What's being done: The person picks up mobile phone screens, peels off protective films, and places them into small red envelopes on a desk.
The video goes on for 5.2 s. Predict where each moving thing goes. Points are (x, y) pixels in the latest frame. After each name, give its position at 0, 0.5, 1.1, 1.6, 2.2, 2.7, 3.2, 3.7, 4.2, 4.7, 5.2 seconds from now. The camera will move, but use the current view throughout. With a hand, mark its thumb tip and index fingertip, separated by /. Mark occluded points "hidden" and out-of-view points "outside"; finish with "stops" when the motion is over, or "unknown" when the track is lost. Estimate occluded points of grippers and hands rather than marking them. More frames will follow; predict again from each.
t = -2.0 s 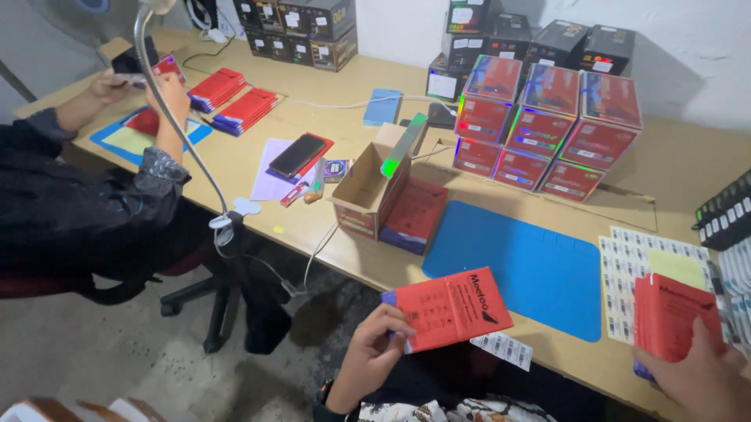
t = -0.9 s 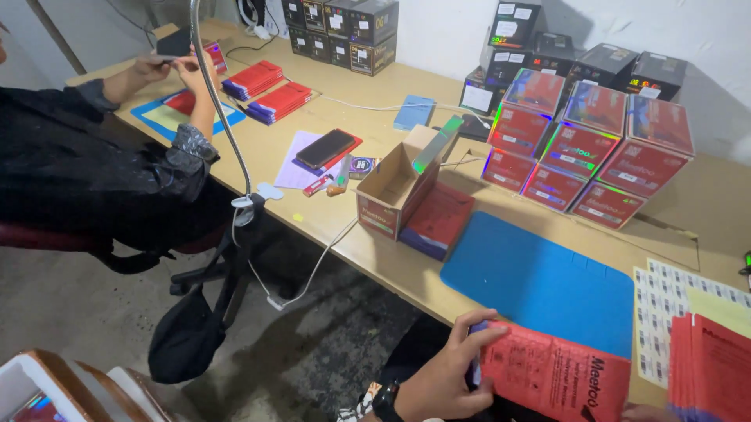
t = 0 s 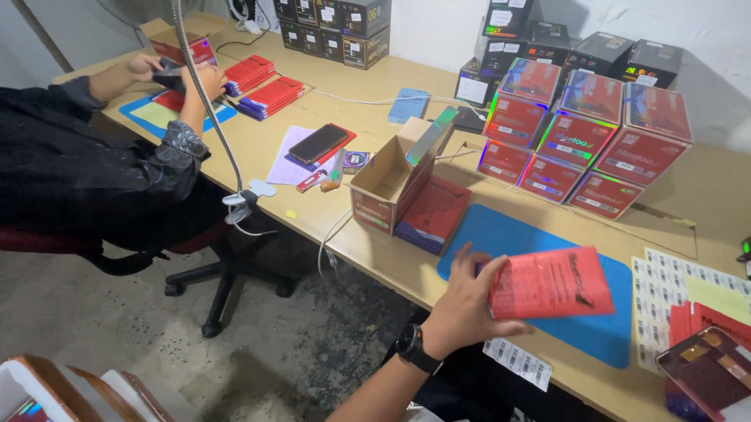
phone screen with printed protective film: hidden outside (529, 264) (521, 273) (527, 280) (522, 278) (528, 276) (535, 268) (524, 271) (531, 273) (522, 266)
left hand: (527, 337)/(509, 262) (523, 319)/(531, 302) (510, 322)/(526, 265) (515, 327)/(520, 273) (519, 333)/(526, 276) (503, 305)/(522, 272) (514, 317)/(523, 269) (503, 307)/(522, 262) (510, 306)/(518, 261) (522, 311)/(530, 267) (518, 301)/(519, 258)

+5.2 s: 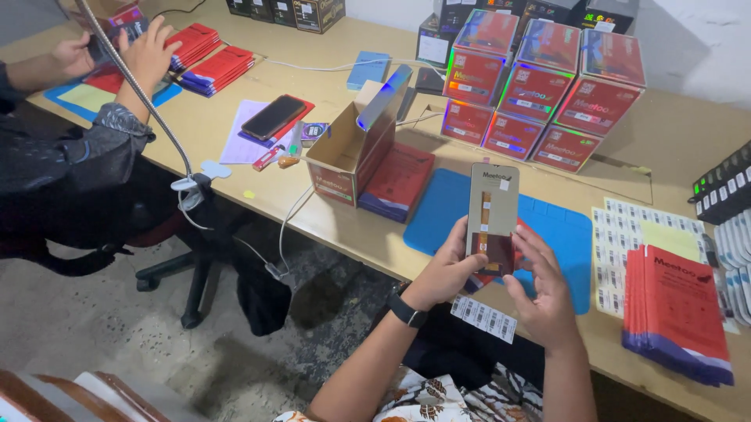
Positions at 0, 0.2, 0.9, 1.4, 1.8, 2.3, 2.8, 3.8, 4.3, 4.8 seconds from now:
phone screen with printed protective film: (492, 219) (501, 218) (551, 244) (550, 246) (542, 238) (538, 233) (546, 242) (524, 251) (523, 262) (519, 257)
left hand: (489, 254)/(488, 212) (496, 260)/(501, 216) (495, 269)/(502, 249) (496, 274)/(507, 265) (496, 277)/(502, 261) (496, 274)/(507, 258) (497, 280)/(506, 268) (469, 268)/(486, 240) (464, 258)/(476, 226) (462, 250)/(472, 226)
right hand: (506, 277)/(511, 236) (501, 281)/(512, 234) (534, 275)/(537, 251) (607, 250)/(608, 246) (614, 224)/(612, 219) (606, 207)/(609, 207) (497, 320)/(498, 317) (587, 313)/(585, 310) (580, 314)/(579, 311) (571, 314)/(570, 318)

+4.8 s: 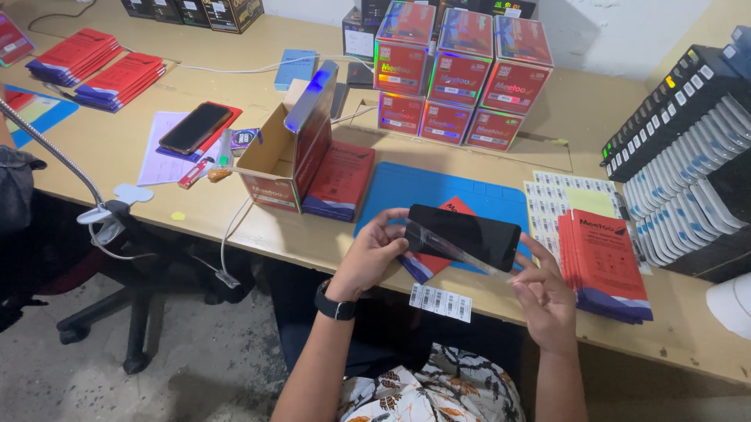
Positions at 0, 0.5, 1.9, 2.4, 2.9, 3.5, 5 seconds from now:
phone screen with printed protective film: (462, 237) (460, 235) (460, 237) (462, 238) (462, 237) (463, 239) (453, 266)
left hand: (409, 239)/(415, 214) (405, 233)/(411, 203) (405, 234)/(410, 201) (407, 236)/(409, 201) (407, 236)/(413, 203) (407, 239)/(414, 209) (396, 260)/(426, 237)

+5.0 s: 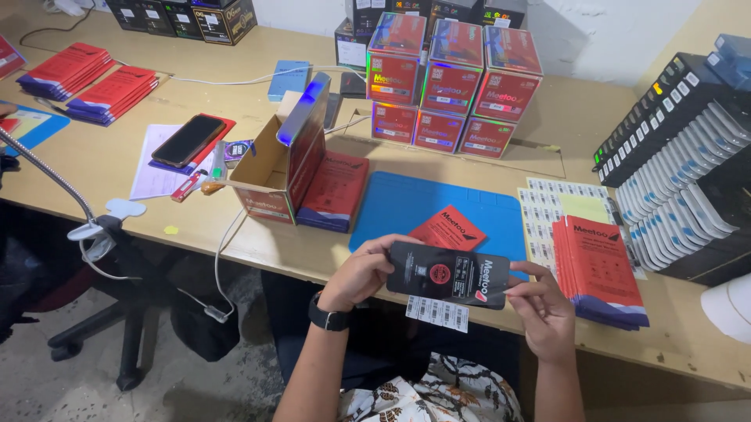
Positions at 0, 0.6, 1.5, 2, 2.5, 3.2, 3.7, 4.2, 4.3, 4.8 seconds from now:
phone screen with printed protective film: (448, 275) (455, 275) (457, 278) (461, 288) (461, 280) (446, 228) (450, 231) (442, 207) (444, 208) (456, 228)
left hand: (391, 270)/(420, 246) (400, 259)/(426, 251) (403, 256)/(423, 250) (412, 263)/(432, 259) (410, 261)/(429, 256) (414, 259)/(416, 240) (413, 263)/(417, 245) (443, 263)/(440, 210) (444, 262)/(442, 211) (445, 279)/(453, 234)
right hand: (513, 295)/(511, 295) (521, 287)/(519, 287) (533, 281)/(531, 282) (540, 284)/(539, 287) (537, 284)/(537, 290) (445, 312)/(430, 263) (521, 239)/(521, 206) (452, 265)/(453, 232) (448, 267)/(450, 236) (455, 262)/(451, 243)

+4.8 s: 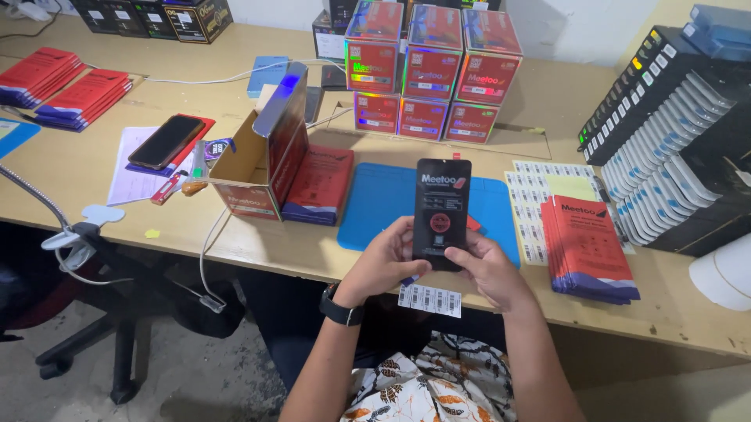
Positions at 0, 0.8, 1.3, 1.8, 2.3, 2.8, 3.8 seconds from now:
phone screen with printed protective film: (441, 215) (449, 227) (449, 239) (451, 240) (457, 234) (451, 235) (439, 159)
left hand: (434, 266)/(439, 221) (435, 281)/(443, 233) (432, 290)/(444, 234) (436, 288)/(444, 246) (438, 290)/(441, 260) (426, 277)/(425, 227) (429, 222)/(439, 158)
right hand: (442, 249)/(437, 230) (442, 257)/(440, 243) (443, 261)/(443, 257) (452, 257)/(445, 242) (461, 251)/(452, 234) (452, 251)/(450, 230) (447, 228)/(450, 192)

